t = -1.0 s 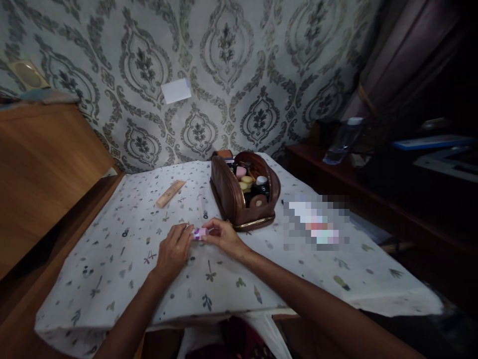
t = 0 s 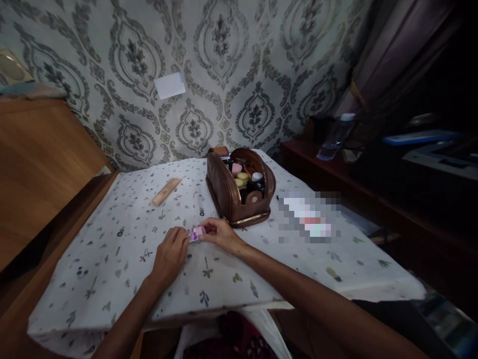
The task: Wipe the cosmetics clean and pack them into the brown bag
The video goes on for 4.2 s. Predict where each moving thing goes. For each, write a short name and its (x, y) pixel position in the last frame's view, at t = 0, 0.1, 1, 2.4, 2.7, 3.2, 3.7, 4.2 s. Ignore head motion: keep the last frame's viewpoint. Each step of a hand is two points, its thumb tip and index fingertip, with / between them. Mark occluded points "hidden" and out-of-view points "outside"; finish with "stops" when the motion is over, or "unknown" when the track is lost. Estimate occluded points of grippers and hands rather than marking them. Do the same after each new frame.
left hand: (188, 237)/(191, 238) (182, 240)/(185, 241) (190, 237)/(196, 234) (190, 234)/(195, 231) (176, 237)/(181, 237) (179, 234)/(184, 230) (185, 234)/(189, 228) (176, 234)/(180, 231)

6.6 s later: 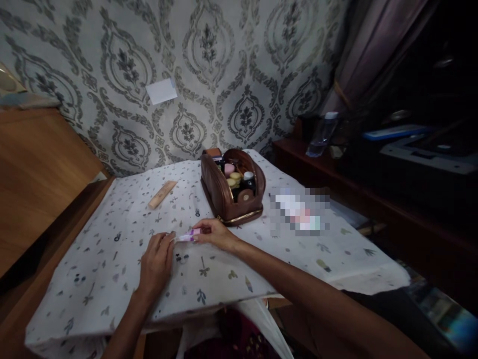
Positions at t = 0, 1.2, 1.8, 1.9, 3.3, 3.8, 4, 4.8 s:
white cosmetic tube with pink cap: (187, 236) (189, 238) (195, 238) (191, 240) (191, 239) (184, 240) (184, 242) (196, 232)
left hand: (172, 242)/(176, 235) (175, 248)/(179, 243) (190, 238)/(194, 235) (182, 241)/(184, 238) (184, 234)/(182, 237) (171, 236)/(169, 245) (170, 237)/(168, 245) (195, 228)/(194, 228)

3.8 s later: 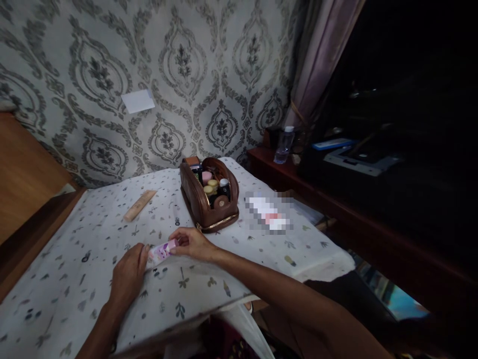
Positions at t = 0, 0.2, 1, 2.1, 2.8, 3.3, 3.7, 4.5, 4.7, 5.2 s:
white cosmetic tube with pink cap: (161, 251) (162, 253) (174, 241) (164, 252) (172, 248) (159, 256) (168, 249) (178, 240) (180, 247) (180, 251)
crumpled white wipe: hidden hidden (173, 252) hidden (166, 260) hidden hidden (158, 267) (150, 244) (148, 253)
left hand: (147, 248)/(145, 258) (146, 249)/(144, 258) (171, 237)/(172, 238) (150, 254)/(146, 259) (166, 242)/(165, 246) (150, 245)/(147, 262) unknown
right hand: (168, 255)/(169, 241) (168, 256)/(169, 244) (171, 251)/(171, 242) (169, 255)/(170, 242) (169, 257)/(167, 246) (169, 252)/(166, 239) (172, 247)/(173, 233) (176, 238)/(175, 239) (171, 242)/(174, 246) (169, 260)/(167, 250)

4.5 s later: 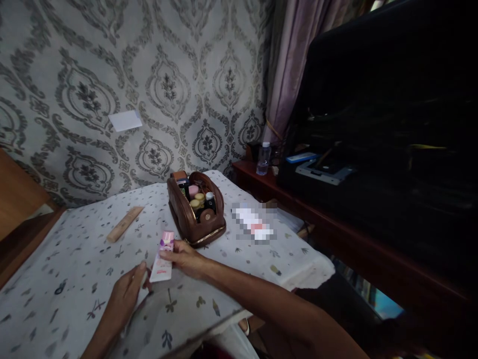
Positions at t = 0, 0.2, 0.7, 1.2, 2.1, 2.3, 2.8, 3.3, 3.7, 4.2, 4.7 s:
white cosmetic tube with pink cap: (164, 258) (166, 265) (166, 269) (155, 269) (164, 270) (160, 266) (162, 269) (159, 258) (160, 259) (155, 280) (162, 258)
crumpled white wipe: (142, 290) (134, 264) (131, 275) (128, 286) (149, 276) (148, 275) (149, 272) (151, 270) (152, 270) (128, 263) (146, 252)
left hand: (146, 262)/(148, 281) (137, 254)/(143, 247) (159, 248)/(156, 260) (151, 248)/(149, 255) (149, 254)/(149, 266) (150, 252)/(149, 266) (147, 252)/(151, 259) (150, 249)/(156, 250) (151, 254)/(152, 252) (118, 244)/(130, 254) (154, 251)/(153, 241)
right hand: (161, 255)/(161, 257) (156, 261)/(160, 265) (154, 281)/(152, 270) (151, 282)/(155, 276) (154, 272)/(158, 274) (152, 277)/(161, 274) (156, 263)/(151, 271) (151, 270)/(158, 258) (151, 270)/(160, 261) (150, 293)/(150, 278) (155, 261)/(160, 255)

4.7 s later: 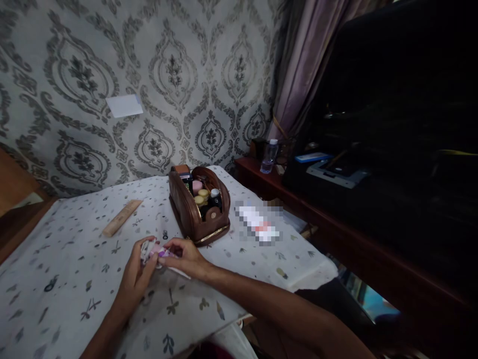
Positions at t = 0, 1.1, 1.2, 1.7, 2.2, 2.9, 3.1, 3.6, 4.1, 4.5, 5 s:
white cosmetic tube with pink cap: (164, 257) (165, 273) (161, 276) (160, 266) (165, 264) (165, 265) (169, 262) (162, 262) (156, 262) (165, 265) (155, 267)
crumpled white wipe: (147, 251) (151, 278) (146, 284) (149, 278) (149, 264) (154, 245) (163, 242) (147, 246) (139, 248) (159, 249) (136, 255)
left hand: (156, 250)/(155, 239) (152, 251)/(154, 267) (149, 248)/(151, 265) (143, 244)/(156, 249) (154, 249)/(157, 247) (151, 254)/(153, 233) (161, 260)/(165, 237) (147, 248)/(151, 238) (142, 243)/(146, 237) (156, 254)/(163, 239) (137, 239)/(147, 239)
right hand: (157, 262)/(161, 254) (162, 283)/(157, 271) (158, 286)/(154, 271) (152, 279)/(151, 260) (156, 271)/(154, 255) (159, 264)/(158, 261) (161, 268)/(157, 251) (155, 274)/(149, 253) (154, 267)/(153, 244) (157, 265)/(156, 245) (155, 269)/(152, 255)

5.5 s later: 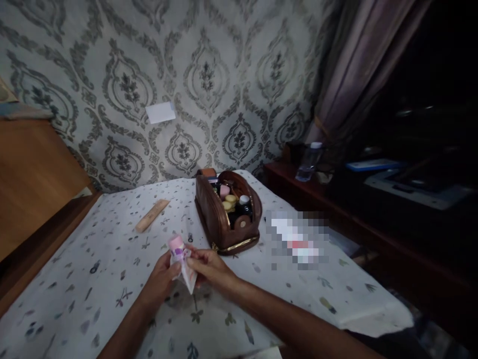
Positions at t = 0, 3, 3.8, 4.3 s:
white cosmetic tube with pink cap: (184, 263) (243, 212) (241, 220) (241, 219)
crumpled white wipe: (174, 267) hidden (185, 282) (184, 285)
right hand: (185, 260)/(186, 267) (252, 211)/(240, 208) (246, 229)/(240, 222) (247, 229)/(238, 218)

